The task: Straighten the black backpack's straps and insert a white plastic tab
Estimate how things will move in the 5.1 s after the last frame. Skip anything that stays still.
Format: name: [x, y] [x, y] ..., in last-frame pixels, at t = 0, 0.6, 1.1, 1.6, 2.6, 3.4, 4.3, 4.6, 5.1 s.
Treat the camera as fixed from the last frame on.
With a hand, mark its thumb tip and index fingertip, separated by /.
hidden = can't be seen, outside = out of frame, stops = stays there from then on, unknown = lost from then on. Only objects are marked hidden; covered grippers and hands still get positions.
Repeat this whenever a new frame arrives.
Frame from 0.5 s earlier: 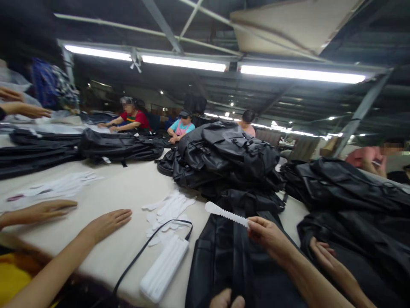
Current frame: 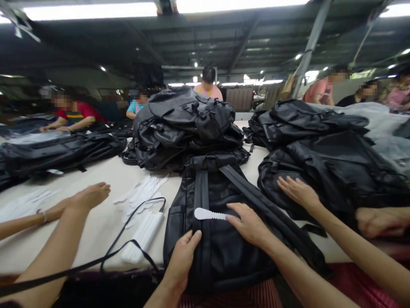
white ribbed plastic tab: [217, 216] [229, 233] [201, 247] [183, 232] [187, 235] [170, 226] stops
black backpack with long straps: [223, 224] [221, 228] [227, 232] [230, 227] [231, 228] [230, 229] [228, 227] stops
left hand: [202, 231]/[204, 228] [176, 225]/[184, 223] [183, 223]/[183, 235] [182, 232]/[182, 235] [175, 229]/[179, 232] [172, 232]/[175, 233] [165, 231]/[168, 231] [165, 232]/[169, 232] [167, 231]/[167, 227]
right hand: [228, 217]/[226, 207] [230, 232]/[231, 238] [189, 234]/[188, 240] [190, 239]/[182, 237] [205, 242]/[189, 227] [175, 228]/[175, 231] [170, 226]/[169, 220] [169, 226]/[170, 226] [171, 227]/[172, 227]

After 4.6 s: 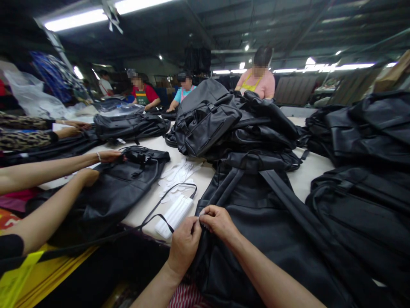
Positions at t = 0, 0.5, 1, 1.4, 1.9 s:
left hand: [196, 222]/[199, 223] [198, 222]/[198, 217] [199, 226]/[203, 229] [197, 220]/[195, 214] [201, 221]/[203, 223]
right hand: [200, 217]/[201, 217] [202, 219]/[203, 219] [203, 219]/[201, 220] [206, 219]/[198, 214] [207, 217]/[204, 208]

